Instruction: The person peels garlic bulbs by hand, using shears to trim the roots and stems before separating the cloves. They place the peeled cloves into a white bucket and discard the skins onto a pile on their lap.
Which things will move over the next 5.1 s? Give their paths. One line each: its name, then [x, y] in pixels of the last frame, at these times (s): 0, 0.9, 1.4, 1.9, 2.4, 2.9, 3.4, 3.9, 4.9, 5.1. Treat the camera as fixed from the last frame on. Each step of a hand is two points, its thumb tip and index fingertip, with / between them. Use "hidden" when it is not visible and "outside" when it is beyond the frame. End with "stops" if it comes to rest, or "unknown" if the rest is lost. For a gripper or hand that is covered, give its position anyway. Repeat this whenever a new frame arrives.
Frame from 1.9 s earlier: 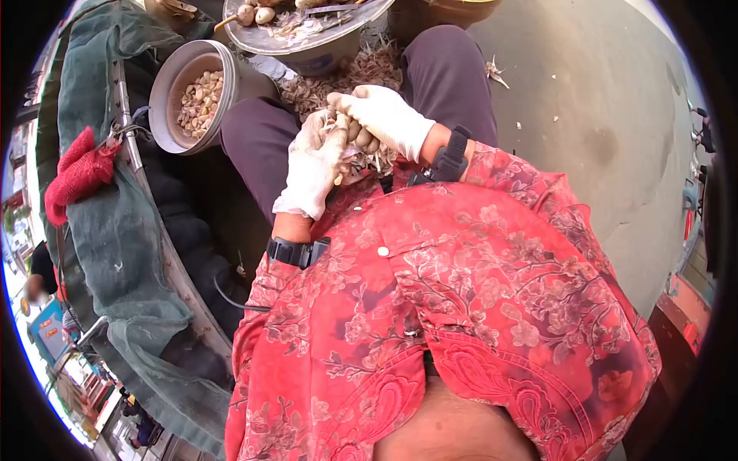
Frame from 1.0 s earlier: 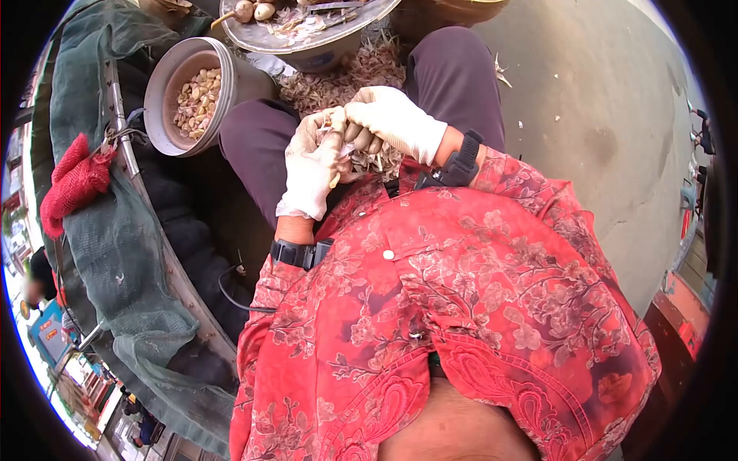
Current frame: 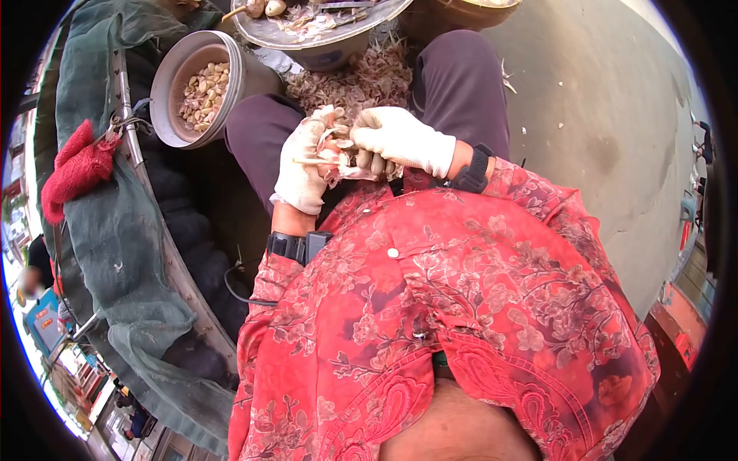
partly peeled garlic bulb: [336, 146] [346, 145] [344, 149] [349, 155] [354, 157] [354, 147] [363, 147] [358, 133] [358, 138] [361, 141]
left hand: [318, 120]/[336, 114] [344, 121]/[348, 118] [342, 122]/[345, 119] [343, 127]/[346, 140] [348, 130]/[351, 141] [349, 112]/[354, 120] [366, 143]/[357, 129] [354, 98]/[361, 106] [352, 98]/[360, 92] [357, 101]/[360, 97]
right hand: [354, 135]/[359, 147] [356, 121]/[356, 131] [343, 114]/[348, 116] [346, 119]/[345, 114] [342, 119]/[343, 116] [349, 102]/[350, 100] [354, 101]/[353, 108] [365, 89]/[361, 103] [376, 17]/[385, 9] [386, 14]/[388, 13]

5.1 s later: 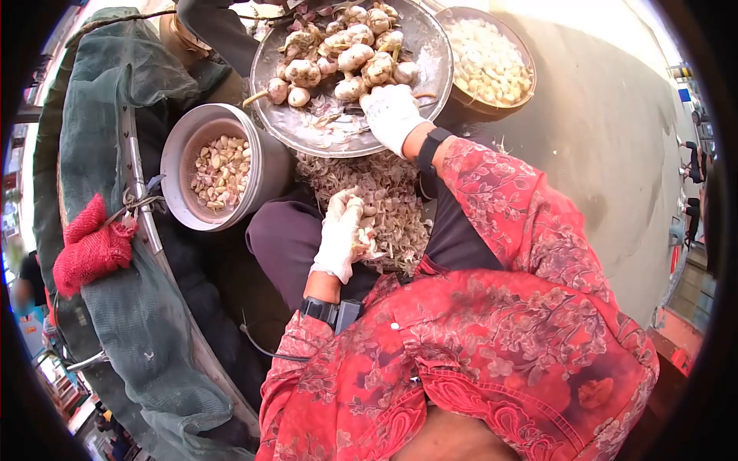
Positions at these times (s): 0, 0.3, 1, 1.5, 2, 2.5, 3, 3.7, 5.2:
partly peeled garlic bulb: [361, 230] [358, 230] [328, 255] [324, 269] [323, 283] [325, 287] [332, 280] [335, 272] [347, 266]
small dark metal blade: [355, 111] [348, 115] [347, 220] [347, 244] [351, 262] [356, 270] [355, 260] [359, 244] [362, 243]
left hand: [355, 198]/[357, 192] [349, 196]/[353, 190] [321, 220]/[327, 217] [333, 240]/[336, 237] [340, 256]/[341, 259] [342, 257]/[345, 259] [339, 250]/[346, 242] [322, 240]/[338, 226] [344, 240]/[353, 234]
right hand: [373, 112]/[374, 110] [359, 117]/[357, 106] [348, 219]/[347, 210] [353, 238]/[357, 223] [362, 256]/[366, 249] [367, 261]/[373, 265] [365, 252]/[367, 257] [363, 243]/[361, 245] [362, 244]/[368, 248]

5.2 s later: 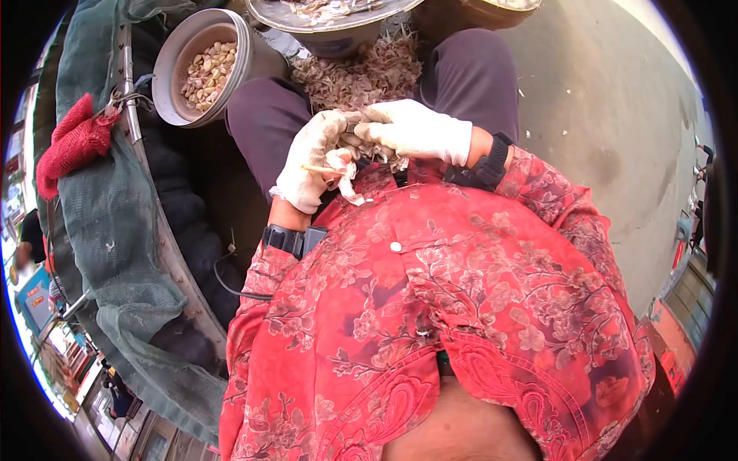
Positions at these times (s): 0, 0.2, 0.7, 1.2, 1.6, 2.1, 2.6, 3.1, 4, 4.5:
partly peeled garlic bulb: [339, 160] [339, 158] [348, 152] [350, 146] [353, 146] [352, 147] [349, 166] [351, 167] [365, 158] [369, 156]
small dark metal blade: [362, 122] [363, 142] [370, 128] [367, 132] [367, 134] [367, 136] [368, 135] [382, 99] [384, 98] [425, 69]
left hand: [339, 125]/[352, 122] [339, 122]/[351, 114] [356, 139]/[361, 123] [350, 135]/[351, 113] [349, 143]/[351, 121] [353, 140]/[348, 126] [351, 129]/[361, 129] [353, 125]/[363, 133] [378, 135]/[358, 89] [377, 123]/[377, 97]
right hand: [361, 133]/[368, 142] [369, 141]/[381, 150] [373, 134]/[388, 142] [373, 131]/[387, 151] [375, 133]/[390, 162] [374, 136]/[385, 157] [373, 136]/[380, 157] [374, 112]/[379, 115] [367, 116]/[375, 130] [401, 76]/[405, 85]

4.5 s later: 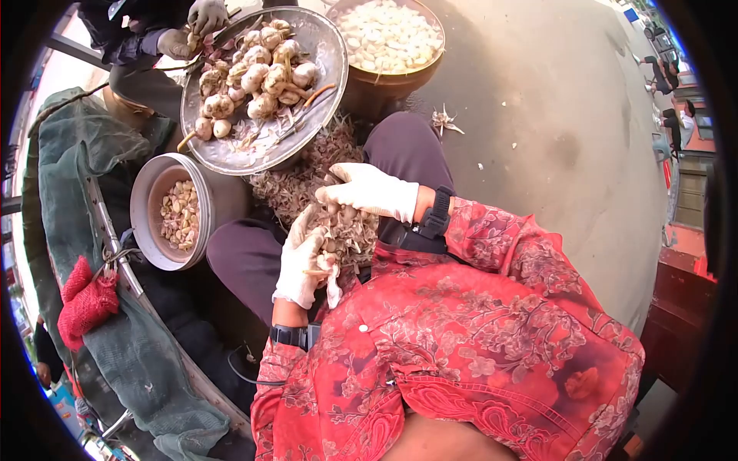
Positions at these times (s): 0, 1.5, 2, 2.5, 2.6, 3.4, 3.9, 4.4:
partly peeled garlic bulb: [326, 259] [275, 228] [240, 187] [237, 171] [245, 172] [253, 165] [251, 171] [248, 174]
small dark metal blade: [333, 180] [291, 144] [284, 112] [319, 130] stops
left hand: [321, 232]/[315, 207] [243, 202]/[257, 192] [193, 164]/[215, 145] [204, 148]/[220, 138] [207, 147]/[221, 141] [223, 146]/[239, 139] [231, 153]/[242, 150] [228, 154]/[243, 151]
right hand: [319, 192]/[328, 194] [283, 163]/[299, 154] [274, 121]/[284, 105] [234, 180]/[246, 167] [238, 181]/[251, 170] [253, 173]/[270, 159] [256, 173]/[261, 163] [240, 167]/[253, 168]

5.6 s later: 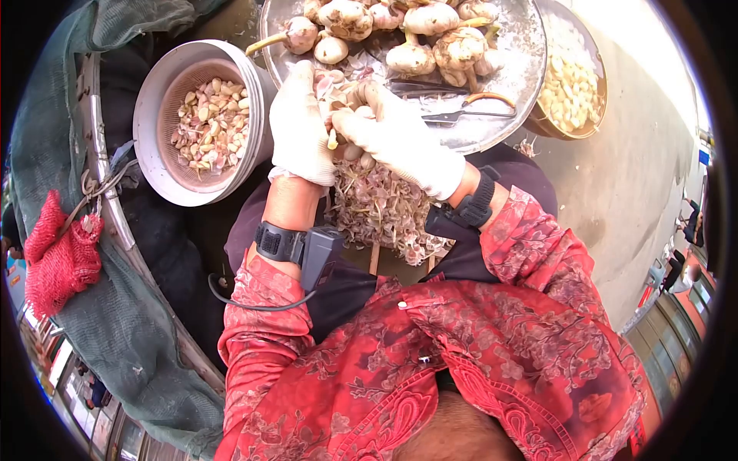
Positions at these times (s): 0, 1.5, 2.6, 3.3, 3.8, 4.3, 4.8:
partly peeled garlic bulb: [332, 115] [352, 110] [331, 111] [367, 116] [374, 113] [378, 122] [380, 122]
left hand: [321, 77]/[331, 74] [342, 87]/[363, 87] [332, 107]/[329, 58] [368, 99]/[390, 91] [375, 112]/[391, 97] [376, 126]/[390, 110] [386, 133]/[401, 120]
right hand: [333, 117]/[343, 116] [366, 75]/[359, 82] [357, 91]/[357, 100] [375, 90]/[365, 85] [365, 101]/[364, 94] [373, 105]/[370, 97] [367, 109]/[376, 105]

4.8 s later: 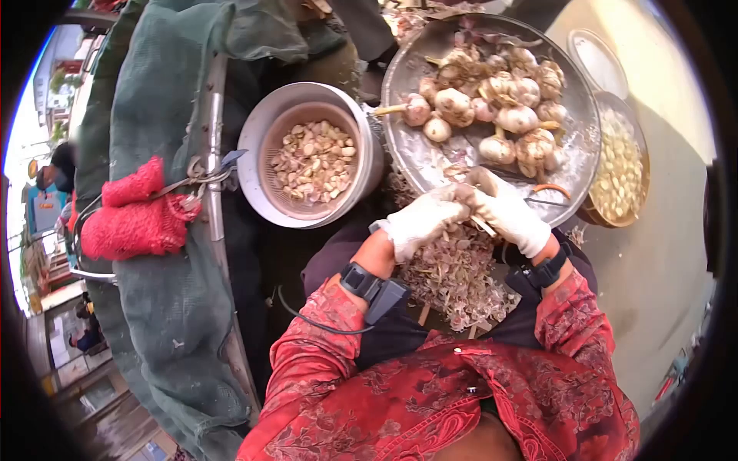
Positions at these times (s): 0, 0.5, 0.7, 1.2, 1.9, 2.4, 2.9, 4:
partly peeled garlic bulb: [466, 204] [461, 212] [462, 211] [457, 216] [458, 206] [489, 195] [480, 196] [435, 172]
left hand: [470, 213]/[481, 205] [465, 218]/[473, 222] [465, 217]/[470, 226] [462, 224]/[465, 235] [448, 198]/[463, 195] [458, 253]/[462, 255] [450, 253]/[454, 250] [416, 157]/[432, 159]
right hand: [460, 192]/[463, 190] [454, 190]/[451, 197] [457, 190]/[452, 198] [452, 190]/[438, 195] [476, 160]/[490, 206] [486, 159]/[498, 201] [473, 163]/[471, 203] [463, 188]/[469, 175]

